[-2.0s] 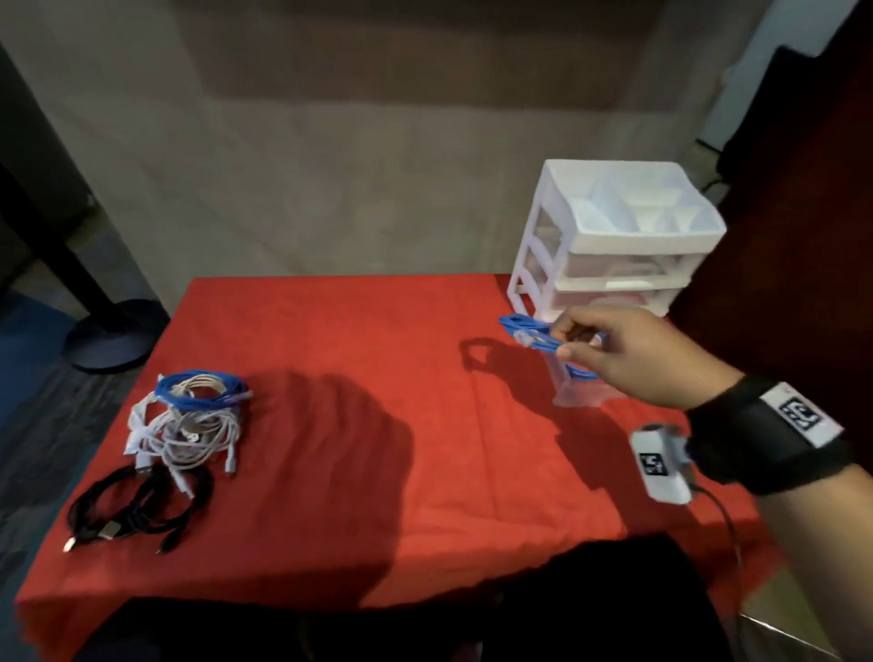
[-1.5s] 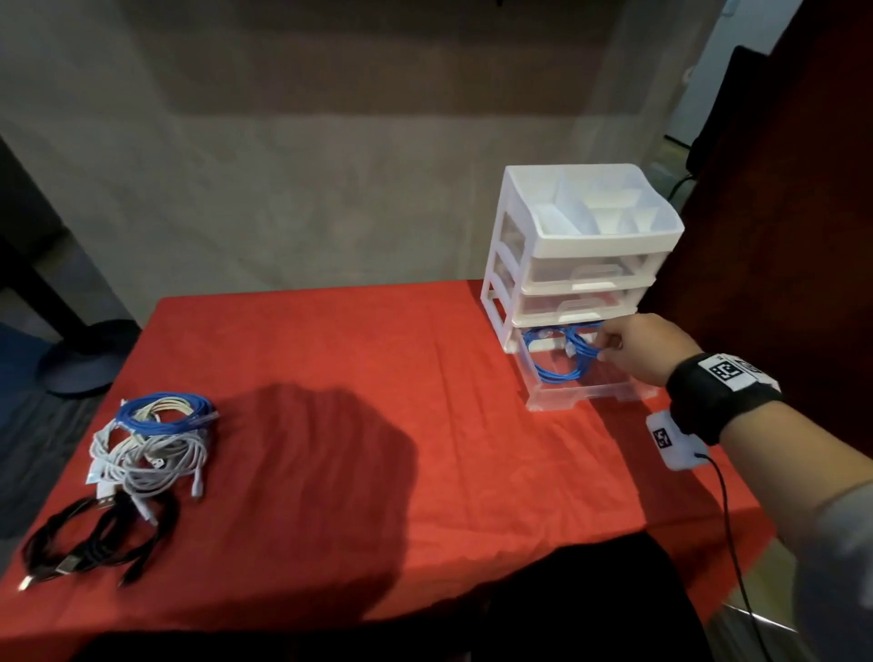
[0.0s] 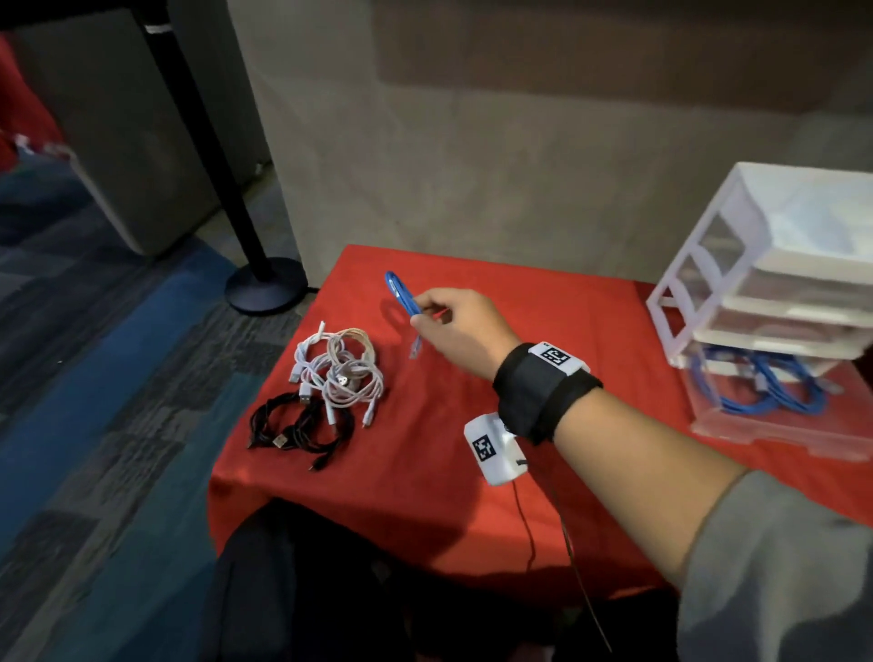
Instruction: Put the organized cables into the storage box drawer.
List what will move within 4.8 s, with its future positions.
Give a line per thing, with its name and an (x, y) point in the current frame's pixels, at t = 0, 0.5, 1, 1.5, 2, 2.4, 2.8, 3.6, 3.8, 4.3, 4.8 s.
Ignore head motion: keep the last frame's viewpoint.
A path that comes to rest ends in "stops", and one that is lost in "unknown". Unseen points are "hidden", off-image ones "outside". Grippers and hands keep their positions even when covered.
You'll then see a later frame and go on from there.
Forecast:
clear plastic drawer: (783, 408) (783, 408) (783, 408) (789, 405) (795, 401) (765, 369) stops
clear plastic drawer: (791, 332) (791, 332) (791, 332) (791, 332) (791, 332) (778, 332) (776, 331) (777, 362) stops

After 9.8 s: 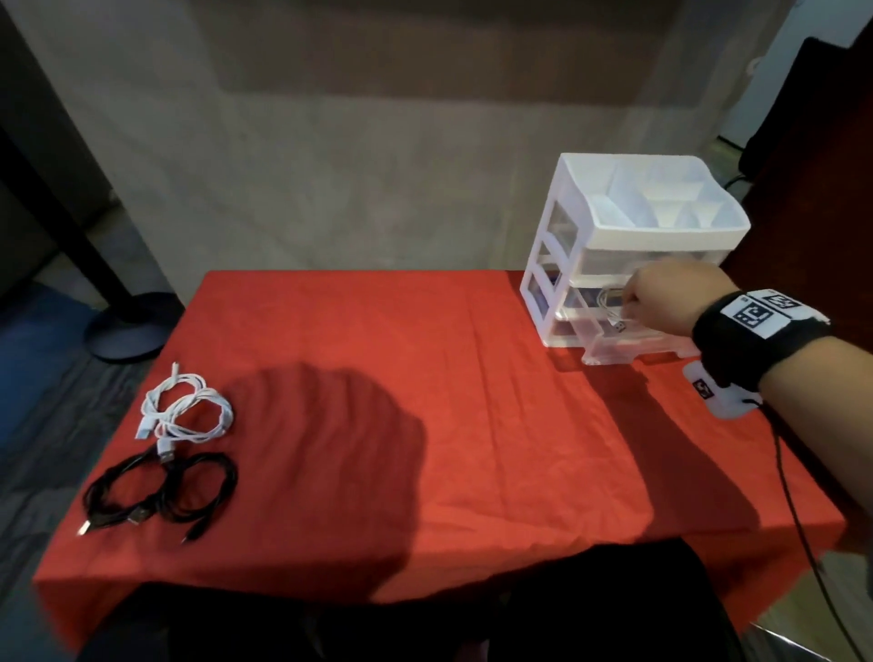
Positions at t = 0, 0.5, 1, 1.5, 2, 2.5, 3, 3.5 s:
coiled white USB cable: (195, 418) (195, 418) hidden hidden hidden hidden (585, 305) (585, 305)

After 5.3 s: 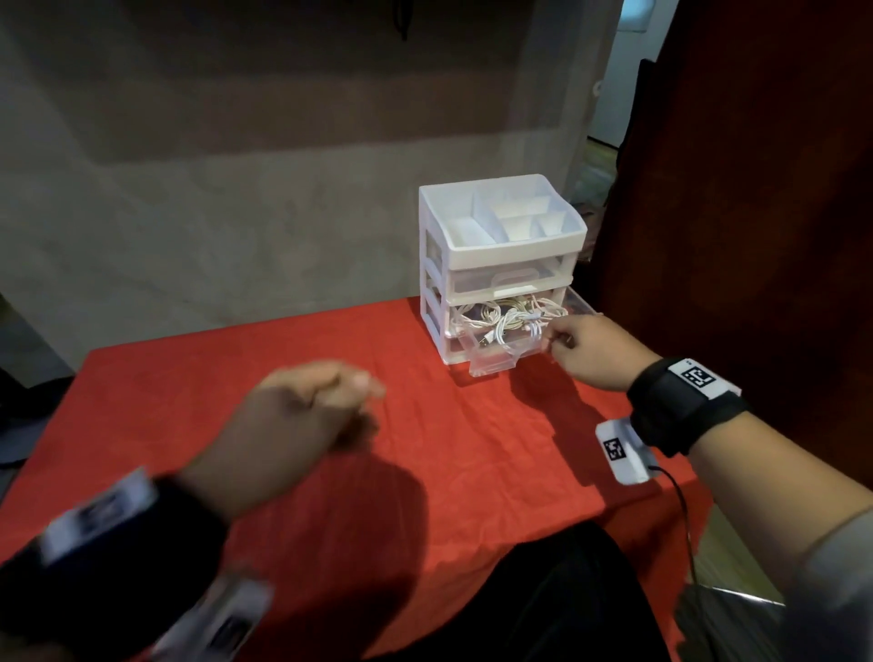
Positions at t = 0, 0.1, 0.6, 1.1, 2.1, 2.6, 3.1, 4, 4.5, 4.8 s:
small coiled black cable: (78, 603) (78, 603) (78, 603) (78, 603) (78, 603) hidden hidden (516, 275) stops

